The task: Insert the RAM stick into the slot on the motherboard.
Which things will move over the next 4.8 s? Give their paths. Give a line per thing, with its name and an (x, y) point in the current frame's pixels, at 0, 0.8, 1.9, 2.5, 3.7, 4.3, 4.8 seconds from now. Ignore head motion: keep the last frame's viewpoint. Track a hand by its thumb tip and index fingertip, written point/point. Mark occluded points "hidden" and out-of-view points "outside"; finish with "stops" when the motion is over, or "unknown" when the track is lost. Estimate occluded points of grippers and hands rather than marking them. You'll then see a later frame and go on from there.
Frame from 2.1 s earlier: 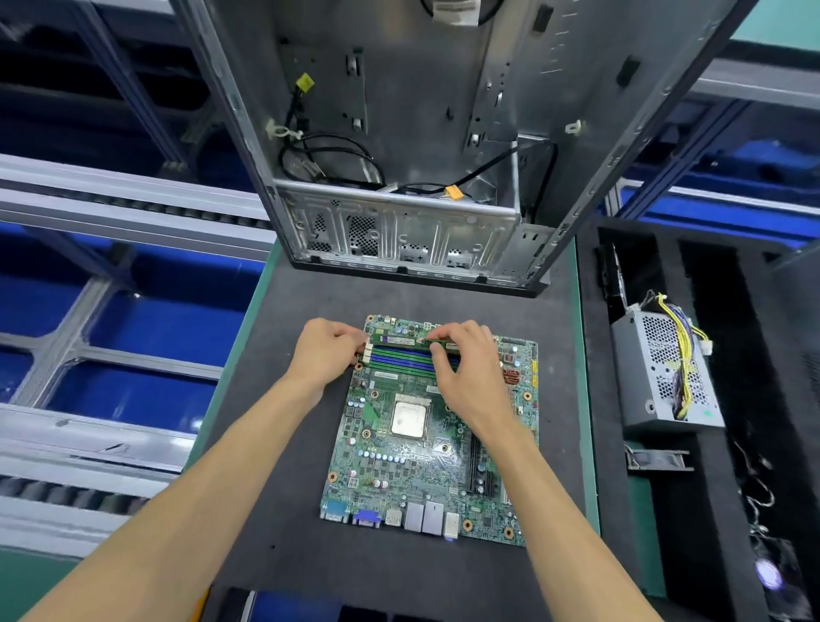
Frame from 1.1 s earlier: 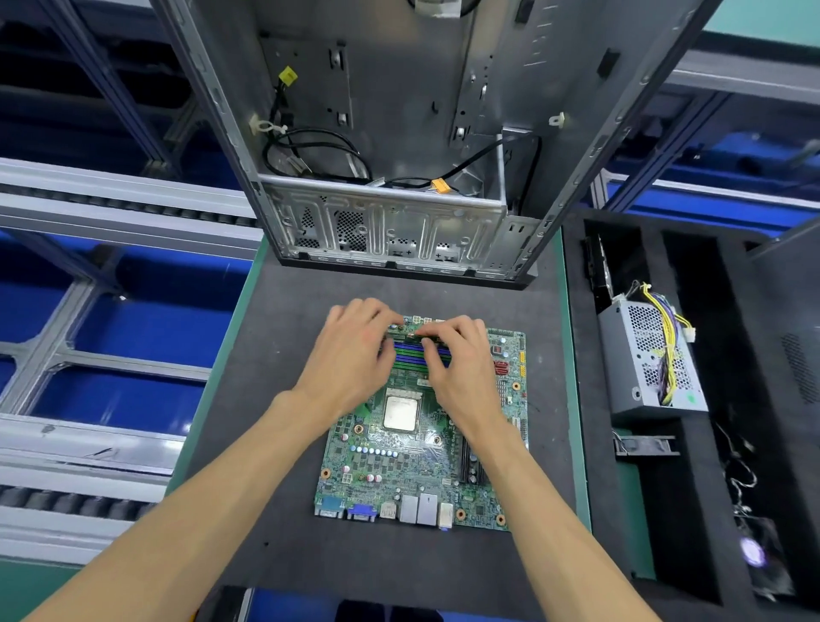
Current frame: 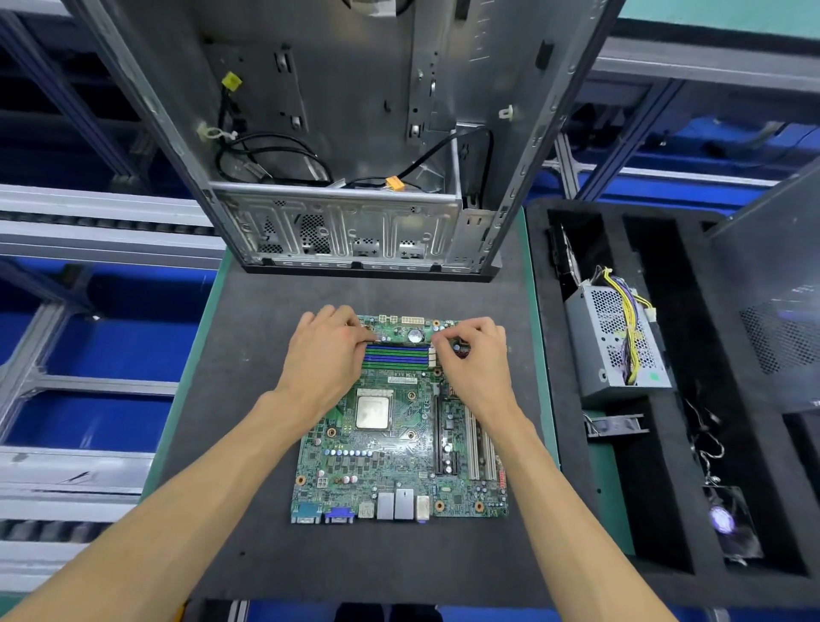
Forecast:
green RAM stick: (398, 342) (361, 340) (397, 346) (396, 347) (379, 342) stops
green motherboard: (400, 418) (400, 418) (400, 418) (400, 418) (400, 414) (399, 399) (399, 399)
left hand: (364, 335)/(377, 329) (319, 326)/(321, 344) (410, 336)/(410, 342) (411, 340)/(409, 346) (340, 373)/(313, 363) (537, 379)/(541, 366) (705, 442)/(715, 444)
right hand: (434, 332)/(432, 338) (357, 331)/(360, 335) (439, 334)/(442, 355) (419, 341)/(444, 349) (469, 378)/(496, 380) (592, 416)/(591, 412) (733, 507)/(744, 504)

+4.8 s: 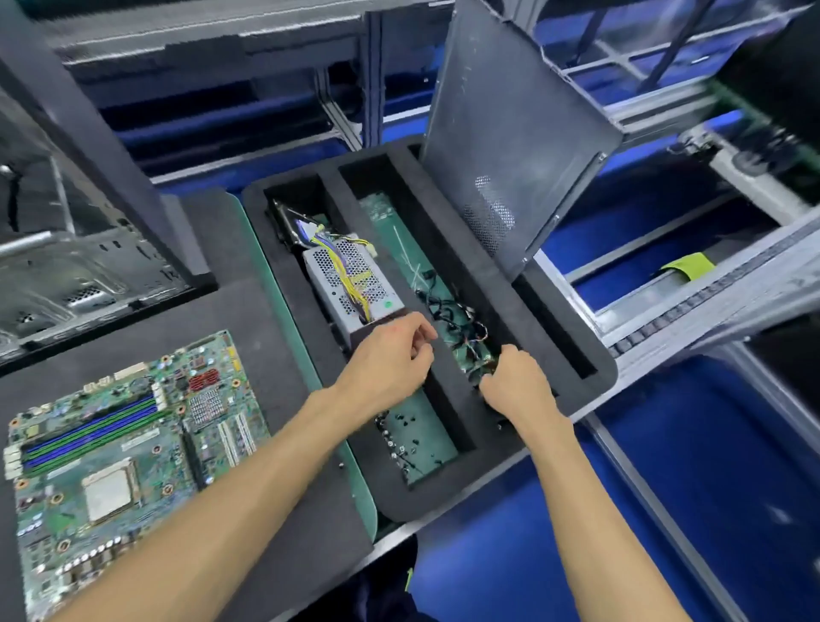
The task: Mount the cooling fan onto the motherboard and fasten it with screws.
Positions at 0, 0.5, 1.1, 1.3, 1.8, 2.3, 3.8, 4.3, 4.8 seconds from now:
black cooling fan with purple label: (489, 382) (495, 386) (503, 367) (515, 334) (427, 323) (151, 393) (82, 486) (87, 486) (90, 481)
left hand: (425, 344)/(434, 341) (476, 365)/(471, 372) (488, 335)/(484, 339) (496, 304)/(482, 310) (413, 287)/(377, 281) (157, 468)/(145, 338) (100, 534)/(80, 448) (114, 537)/(82, 440) (115, 529)/(79, 439)
right hand: (488, 377)/(499, 369) (504, 382)/(518, 377) (501, 356)/(527, 357) (521, 312)/(536, 314) (437, 282)/(417, 299) (136, 329)/(148, 359) (180, 408)/(185, 396) (175, 424)/(179, 411) (180, 435)/(177, 415)

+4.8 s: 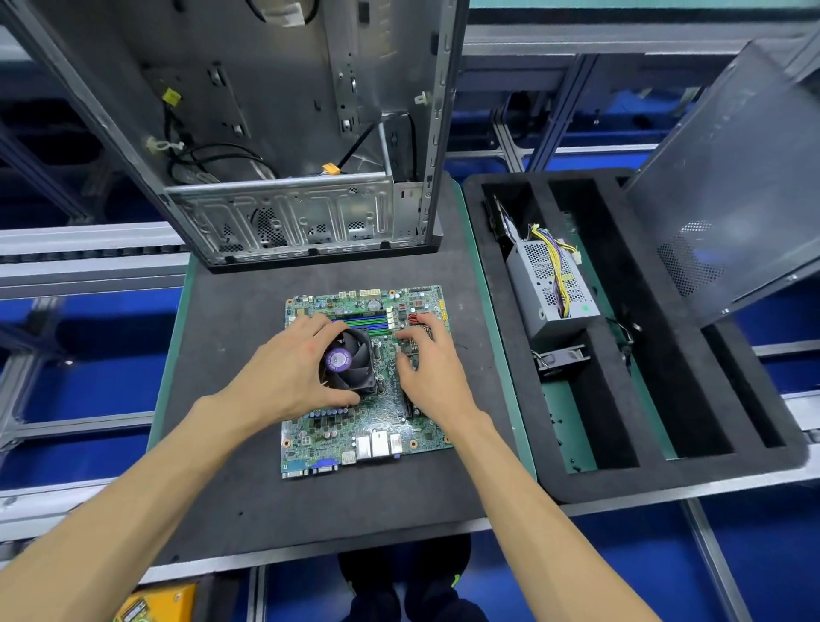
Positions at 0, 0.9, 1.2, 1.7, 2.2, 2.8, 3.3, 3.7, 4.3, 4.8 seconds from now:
orange and black screwdriver: hidden hidden hidden outside outside outside outside (104, 585) (397, 347) (418, 297)
left hand: (362, 398)/(349, 325) (315, 355)/(312, 320) (231, 403)/(247, 372) outside/(74, 582) outside outside outside outside (296, 411)/(309, 391) (375, 401)/(359, 312)
right hand: (402, 351)/(399, 335) (381, 341)/(374, 319) (363, 379)/(350, 361) (181, 531)/(169, 533) outside outside outside (82, 621)/(75, 621) (370, 335)/(386, 348) (401, 283)/(425, 283)

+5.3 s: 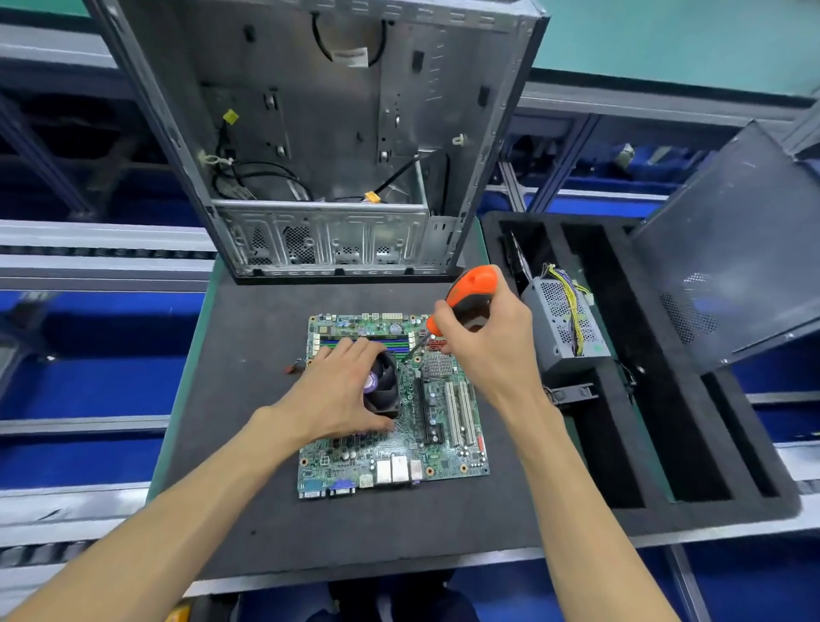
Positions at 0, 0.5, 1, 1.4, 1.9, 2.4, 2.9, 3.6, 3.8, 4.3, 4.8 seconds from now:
orange and black screwdriver: (451, 315) (450, 311) (443, 316) (429, 310) (410, 318) (426, 314) (451, 331) (416, 338) (427, 319) stops
right hand: (436, 301)/(456, 301) (433, 298)/(452, 296) (427, 313)/(447, 308) (411, 314)/(428, 294) (408, 300)/(404, 293) (422, 292)/(455, 299) (452, 328)/(480, 319) (439, 316)/(451, 309) (426, 302)/(436, 312) (434, 319)/(446, 321) (429, 304)/(446, 288)

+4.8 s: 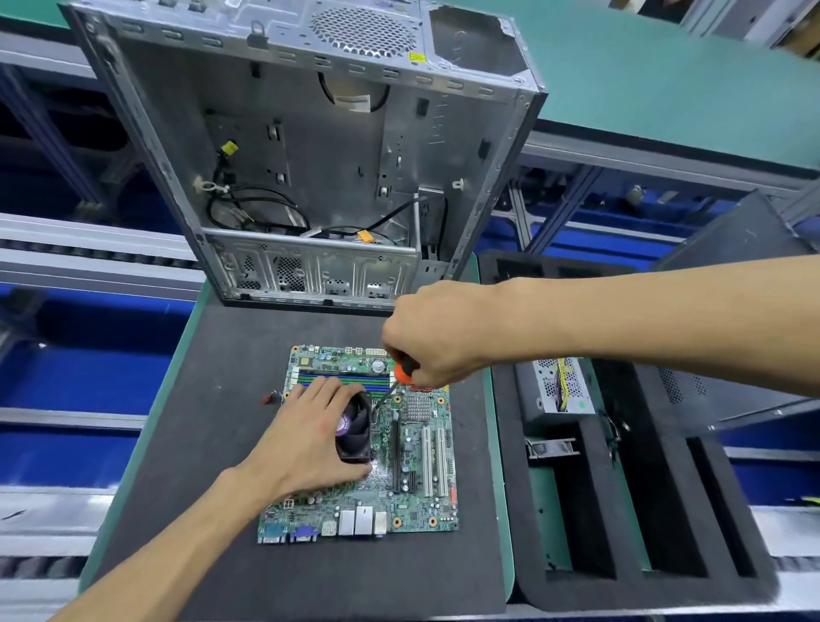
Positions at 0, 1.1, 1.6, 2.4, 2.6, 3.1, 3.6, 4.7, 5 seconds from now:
orange and black screwdriver: (404, 372) (347, 400) (323, 403) (303, 416) (289, 420) (304, 405) (283, 419) (289, 428) (287, 431)
left hand: (371, 469)/(361, 393) (318, 455)/(270, 429) (315, 453)/(277, 438) stops
right hand: (405, 361)/(422, 349) (337, 407)/(346, 389) (314, 411)/(325, 391) (304, 420)/(327, 427) (302, 415)/(305, 401) (300, 408)/(302, 417) (293, 408)/(311, 401) (300, 428)/(324, 429) (280, 433)/(279, 471)

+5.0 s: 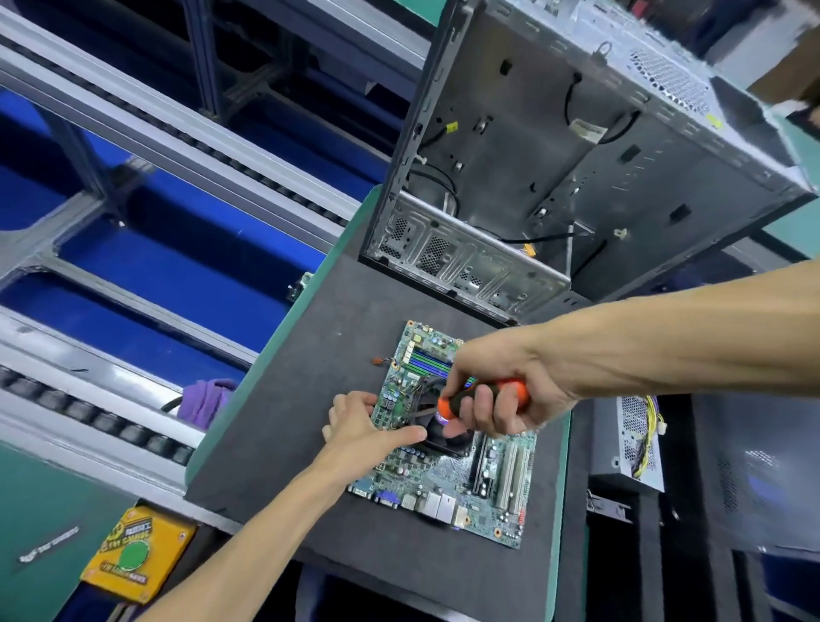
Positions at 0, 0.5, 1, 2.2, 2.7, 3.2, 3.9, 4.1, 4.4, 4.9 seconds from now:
orange and black screwdriver: (457, 404) (469, 394) (473, 420) (493, 345) (489, 359) (496, 360) (497, 372) (497, 384) (493, 391) (484, 392)
left hand: (424, 426)/(379, 398) (426, 428)/(380, 399) (424, 427)/(379, 399) (422, 387)/(423, 372) (416, 386)/(397, 408) (404, 403)/(396, 375) (402, 428)/(408, 415) (394, 437)/(401, 402) (402, 425)/(376, 376) (410, 428)/(403, 416)
right hand: (441, 402)/(449, 437) (457, 405)/(470, 413) (454, 414)/(469, 433) (478, 343)/(492, 348) (480, 353)/(501, 350) (483, 355)/(501, 363) (486, 366)/(495, 368) (486, 376)/(496, 378) (485, 387)/(493, 386) (474, 386)/(488, 384)

